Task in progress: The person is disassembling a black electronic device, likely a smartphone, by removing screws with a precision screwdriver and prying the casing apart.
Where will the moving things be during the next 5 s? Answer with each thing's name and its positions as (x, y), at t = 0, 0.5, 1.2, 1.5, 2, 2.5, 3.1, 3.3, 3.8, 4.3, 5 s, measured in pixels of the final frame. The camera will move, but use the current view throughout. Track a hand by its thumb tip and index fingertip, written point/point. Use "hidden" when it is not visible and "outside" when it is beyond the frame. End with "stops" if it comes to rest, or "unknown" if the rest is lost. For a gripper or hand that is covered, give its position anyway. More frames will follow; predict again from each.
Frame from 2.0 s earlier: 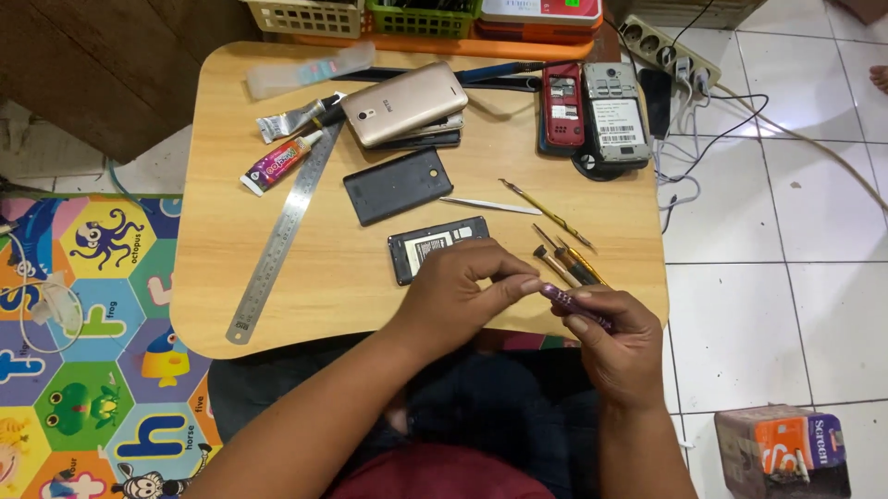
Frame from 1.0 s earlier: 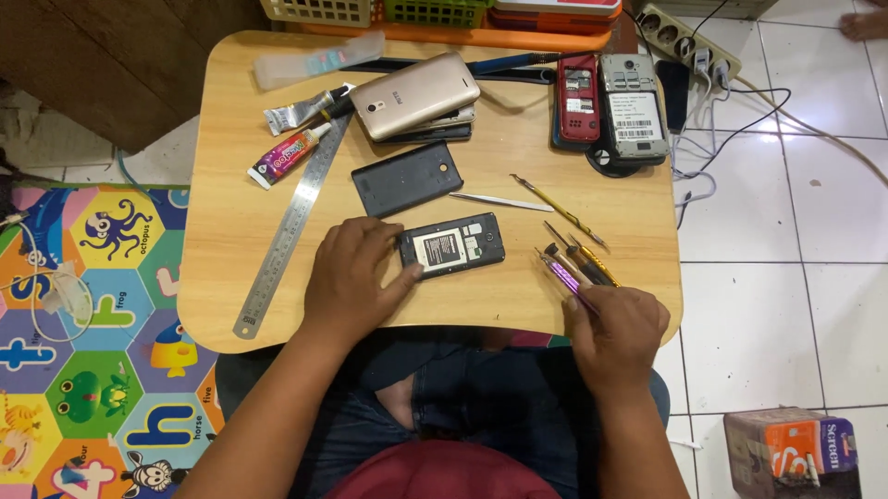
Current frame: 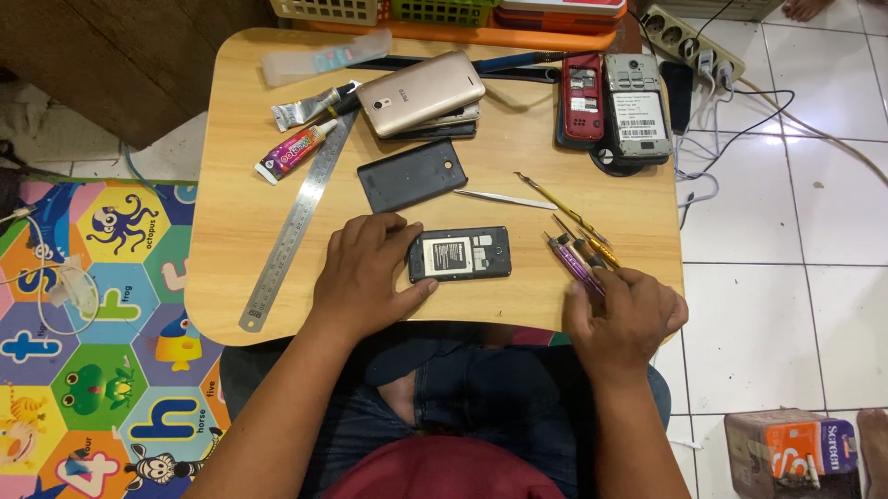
gold precision screwdriver: (602, 252) (611, 261) (670, 240) (759, 243) (665, 239) (609, 254) (605, 253) stops
rose-gold screwdriver with black cap: (574, 251) (574, 251) (574, 251) (574, 251) (574, 251) (574, 251) (628, 252) (650, 252) (716, 254) (700, 241) (594, 245)
right hand: (579, 277)/(593, 275) (633, 283)/(630, 278) (665, 271)/(659, 265) (719, 268)/(716, 259) (669, 266)/(670, 259) (625, 271)/(629, 262) (566, 249)/(556, 242) (578, 239)/(566, 235) (781, 225)/(776, 216) (778, 236)/(791, 243) (590, 241)/(593, 229)

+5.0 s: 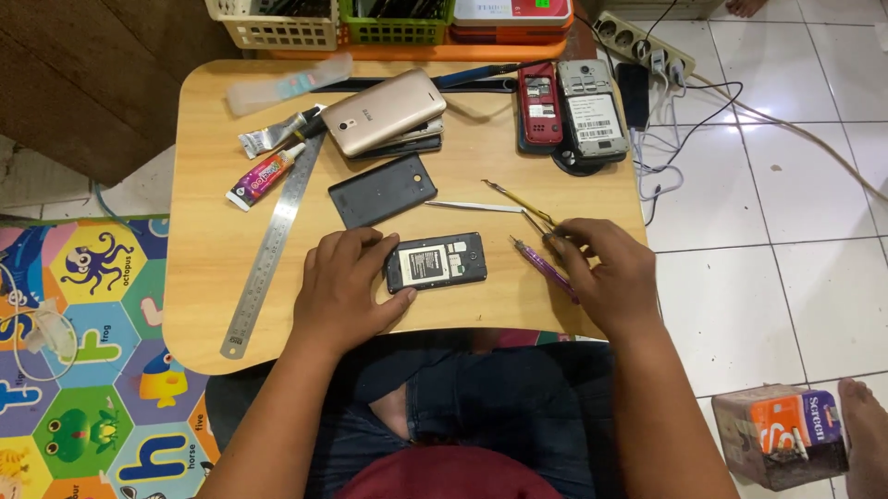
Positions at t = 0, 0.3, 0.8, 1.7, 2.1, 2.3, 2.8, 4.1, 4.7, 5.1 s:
rose-gold screwdriver with black cap: (566, 241) (529, 246) (532, 259) stops
black screwdriver with yellow cap: (552, 245) (551, 245) (550, 244) (594, 266) (574, 276) (580, 266) (547, 253) (525, 253) (518, 253) (523, 248)
right hand: (561, 237)/(562, 226) (536, 249)/(542, 233) (552, 259)/(561, 244) (602, 273)/(590, 259) (588, 295)/(585, 271) (578, 275)/(623, 237) (587, 245)/(555, 245) (575, 247)/(535, 265) (550, 257)/(526, 270) (560, 254)/(537, 272)

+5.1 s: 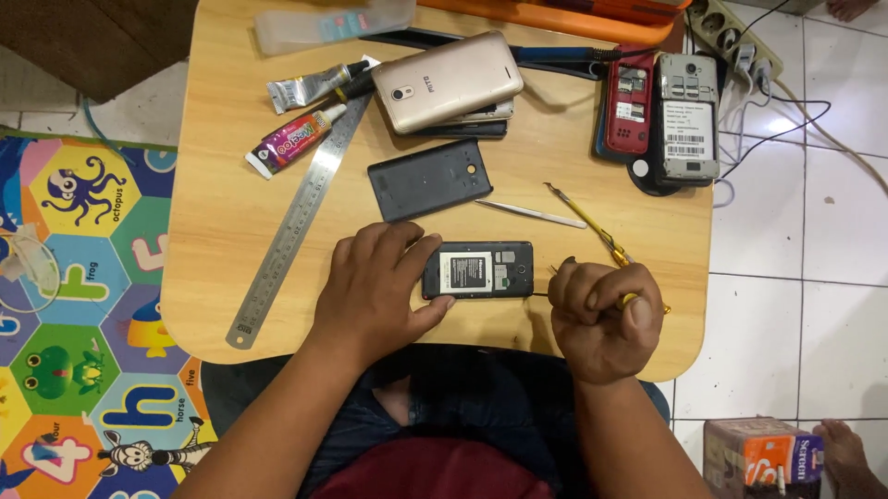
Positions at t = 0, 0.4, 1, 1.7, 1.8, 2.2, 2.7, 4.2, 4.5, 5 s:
black screwdriver with yellow cap: (604, 297) (577, 296) (572, 294) (570, 296) (566, 299) (569, 296) (569, 296) (570, 300) (579, 300) (569, 317)
right hand: (639, 305)/(601, 313) (624, 309)/(579, 306) (584, 278)/(593, 282) (555, 298)/(578, 277) (551, 300)/(567, 286) (549, 305)/(581, 273) (570, 287)/(590, 264) (572, 291)/(599, 278) (556, 296)/(596, 269) (566, 302)/(593, 282)

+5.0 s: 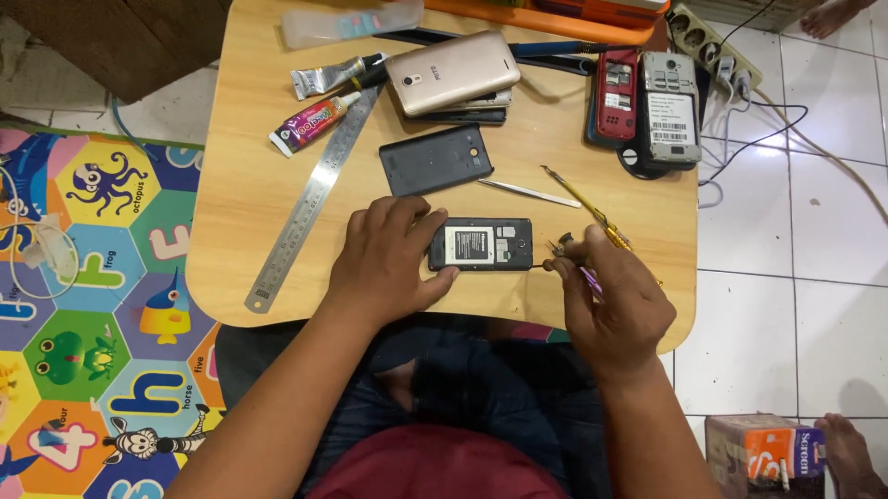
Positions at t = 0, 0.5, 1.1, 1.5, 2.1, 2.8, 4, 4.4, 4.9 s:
right hand: (561, 254)/(584, 226) (567, 260)/(584, 226) (571, 255)/(589, 229) (569, 256)/(584, 235) (560, 258)/(582, 237) (573, 249)/(600, 230) (555, 258)/(594, 237) (570, 254)/(605, 232) (564, 259)/(600, 243)

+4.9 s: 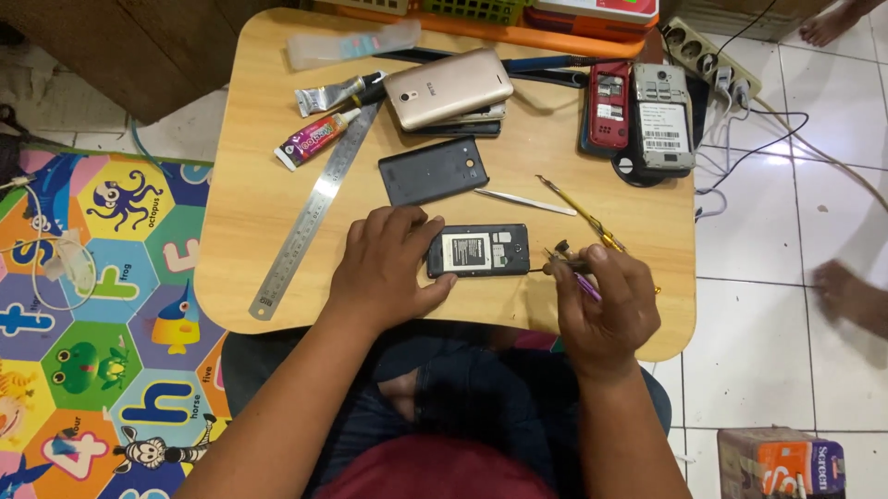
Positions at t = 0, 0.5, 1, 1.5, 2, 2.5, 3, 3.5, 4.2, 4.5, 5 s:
black screwdriver with yellow cap: (573, 265) (618, 257) (678, 269) (553, 289) (661, 310) (629, 315) (599, 316) (592, 327) (550, 305) (537, 296) (547, 263)
left hand: (449, 278)/(437, 224) (448, 278)/(436, 225) (448, 280)/(437, 222) (447, 282)/(438, 225) (527, 346)/(530, 302) (536, 325)/(539, 323) (540, 313)/(547, 304) (534, 321)/(539, 304) (451, 276)/(448, 227) (458, 282)/(452, 228) (460, 282)/(454, 227)
right hand: (560, 264)/(592, 247) (635, 248)/(701, 230) (717, 256)/(774, 216) (541, 295)/(542, 275) (760, 270)/(715, 285) (653, 290)/(629, 295) (630, 304)/(603, 301) (599, 330)/(601, 311) (550, 311)/(541, 292) (540, 297)/(531, 281) (547, 288)/(556, 270)

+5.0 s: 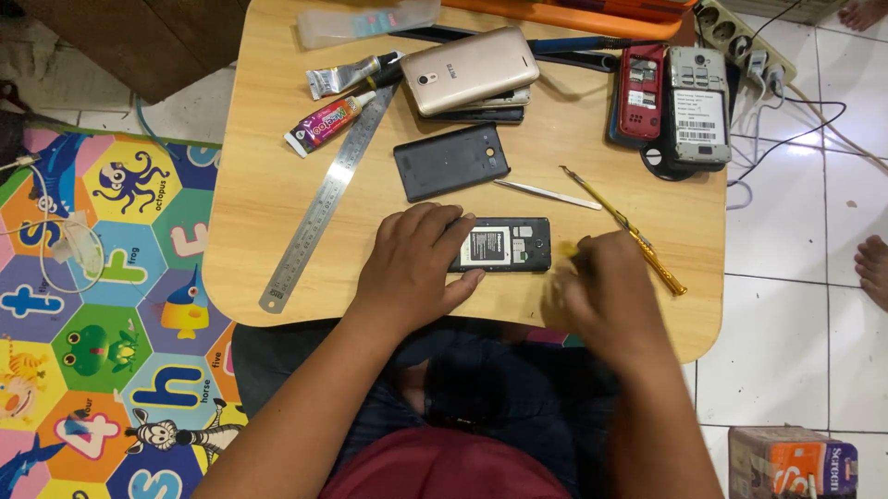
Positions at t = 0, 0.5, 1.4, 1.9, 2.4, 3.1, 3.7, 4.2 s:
black screwdriver with yellow cap: (568, 255) (636, 260) (621, 259) (613, 261) (581, 264) (588, 260) (587, 259) (595, 252)
right hand: (567, 282)/(577, 262) (623, 266)/(695, 251) (617, 263)/(677, 242) (601, 263)/(654, 241) (576, 262)/(596, 246) (582, 257)/(624, 232) (587, 264)/(623, 229) (585, 246)/(596, 224)

